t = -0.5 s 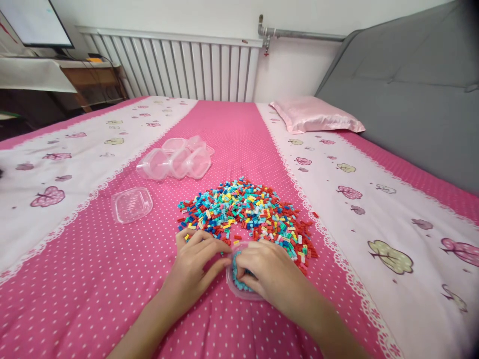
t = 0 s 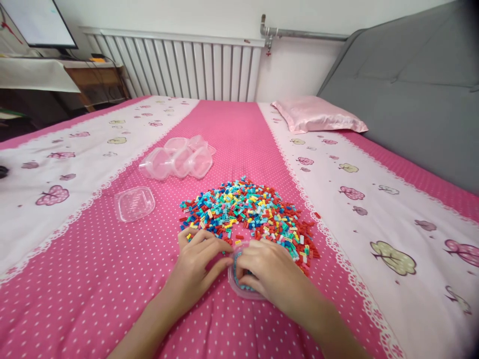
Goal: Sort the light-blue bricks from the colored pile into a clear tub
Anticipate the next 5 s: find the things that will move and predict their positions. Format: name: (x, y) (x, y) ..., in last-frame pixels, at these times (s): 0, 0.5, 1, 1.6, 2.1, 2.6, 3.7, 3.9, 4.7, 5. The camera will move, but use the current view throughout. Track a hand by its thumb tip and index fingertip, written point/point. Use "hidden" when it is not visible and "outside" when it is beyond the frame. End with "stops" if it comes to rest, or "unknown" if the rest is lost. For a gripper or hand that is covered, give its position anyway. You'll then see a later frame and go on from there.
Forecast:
left hand: (231, 256)/(232, 253) (231, 256)/(233, 252) (231, 256)/(233, 252) (231, 256)/(233, 253) (207, 235)/(210, 233) (220, 247)/(235, 237) (234, 248)/(234, 250) (237, 249)/(235, 253) (235, 242)/(235, 243) (233, 240)/(234, 241)
right hand: (239, 279)/(243, 281) (240, 277)/(239, 275) (239, 277)/(240, 272) (239, 270)/(242, 271) (254, 245)/(255, 251) (261, 226)/(261, 231) (238, 248)/(236, 243) (241, 248)/(240, 251) (242, 265)/(242, 264) (245, 273)/(242, 280)

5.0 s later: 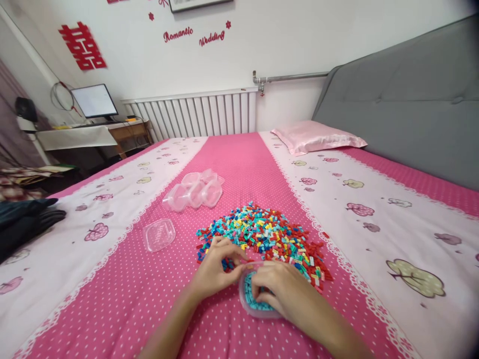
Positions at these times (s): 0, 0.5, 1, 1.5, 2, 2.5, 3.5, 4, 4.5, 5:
left hand: (246, 263)/(247, 264) (245, 260)/(242, 264) (245, 261)/(243, 266) (245, 261)/(243, 265) (211, 238)/(213, 241) (229, 262)/(232, 261) (233, 258)/(230, 258) (246, 274)/(241, 273) (246, 277)/(243, 267) (248, 269)/(245, 257)

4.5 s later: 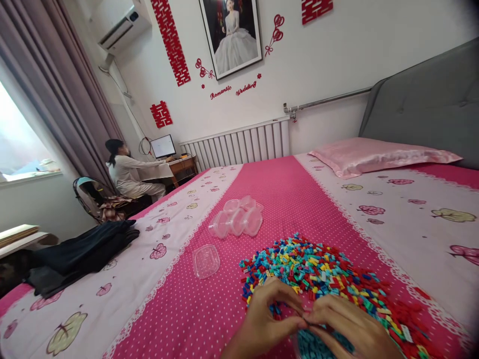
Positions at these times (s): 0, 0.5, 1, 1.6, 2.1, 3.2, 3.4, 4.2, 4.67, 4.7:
left hand: (312, 327)/(304, 312) (312, 317)/(306, 300) (293, 285)/(292, 286) (307, 304)/(306, 308) (286, 285)/(287, 287) (247, 272)/(251, 275) (249, 270)/(253, 272) (252, 262)/(253, 257) stops
right hand: (315, 321)/(309, 326) (315, 313)/(311, 317) (318, 326)/(318, 328) (316, 347)/(319, 357) (311, 340)/(316, 353) (337, 303)/(328, 304) (337, 303)/(329, 304) (331, 307)/(323, 308) stops

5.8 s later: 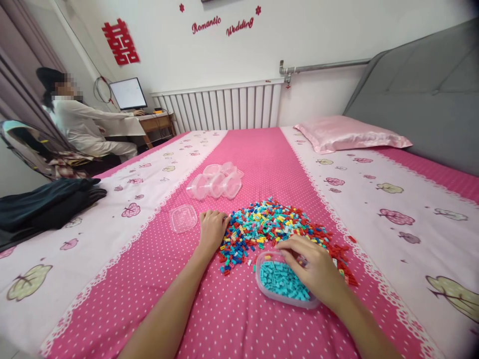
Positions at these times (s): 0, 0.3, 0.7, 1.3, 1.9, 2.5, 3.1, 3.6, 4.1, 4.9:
light-blue brick: hidden hidden hidden (271, 252) (298, 259) hidden hidden hidden hidden hidden
left hand: (230, 216)/(228, 220) (229, 218)/(229, 221) (230, 215)/(229, 218) (270, 250)/(270, 252) (280, 265)/(286, 261) (290, 283)/(292, 283) (289, 281)/(290, 282) (290, 276)/(284, 254) (290, 272)/(282, 253) (289, 268)/(279, 249)
right hand: (282, 249)/(276, 252) (283, 250)/(277, 253) (284, 249)/(278, 252) (275, 254)/(274, 258) (301, 258)/(301, 259) (315, 276)/(318, 289) (318, 279)/(321, 295) (291, 258)/(283, 254) (286, 265)/(283, 263) (300, 260)/(299, 263)

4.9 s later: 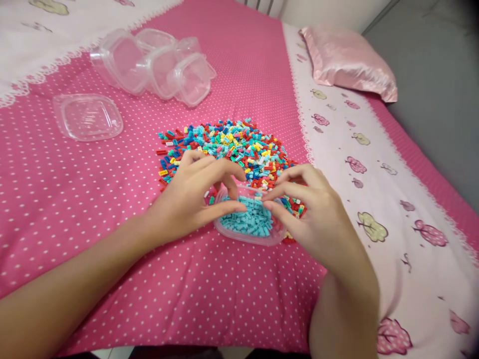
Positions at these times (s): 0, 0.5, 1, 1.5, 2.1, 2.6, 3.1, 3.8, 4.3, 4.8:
clear tub of light-blue bricks: (249, 216) (249, 216) (249, 216) (248, 216) (248, 216) (236, 234) (221, 240) (226, 239) stops
left hand: (252, 210)/(243, 184) (243, 190)/(237, 188) (238, 187)/(235, 189) (235, 183)/(233, 186) (182, 133)/(182, 143) (209, 168)/(199, 164) (207, 165)/(202, 164) (245, 215)/(238, 208) (234, 193)/(233, 197) (233, 194)/(233, 199)
right hand: (266, 200)/(264, 203) (274, 209)/(272, 213) (276, 210)/(269, 213) (277, 211)/(268, 210) (268, 199)/(261, 193) (257, 205)/(248, 209) (242, 203)/(238, 202) (248, 206)/(242, 209) (254, 211)/(254, 223) (248, 213)/(252, 222)

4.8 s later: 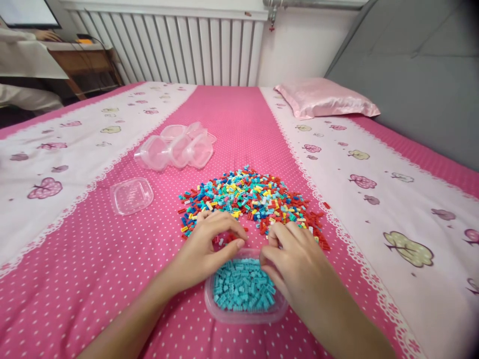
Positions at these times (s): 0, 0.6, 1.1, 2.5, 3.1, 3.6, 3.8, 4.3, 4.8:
light-blue brick: hidden hidden hidden hidden hidden (236, 235) (242, 248) (253, 277) hidden
left hand: (245, 240)/(247, 244) (245, 239)/(245, 245) (244, 239)/(244, 245) (222, 214)/(224, 213) (222, 210)/(224, 212) (239, 238)/(234, 228) (244, 254)/(237, 237) (231, 224)/(231, 232) (230, 222)/(230, 227)
right hand: (265, 255)/(270, 264) (260, 257)/(263, 269) (264, 256)/(258, 267) (265, 234)/(248, 241) (265, 233)/(248, 237) (252, 235)/(243, 233) (246, 244)/(241, 245) (263, 275)/(261, 275) (255, 276)/(254, 277)

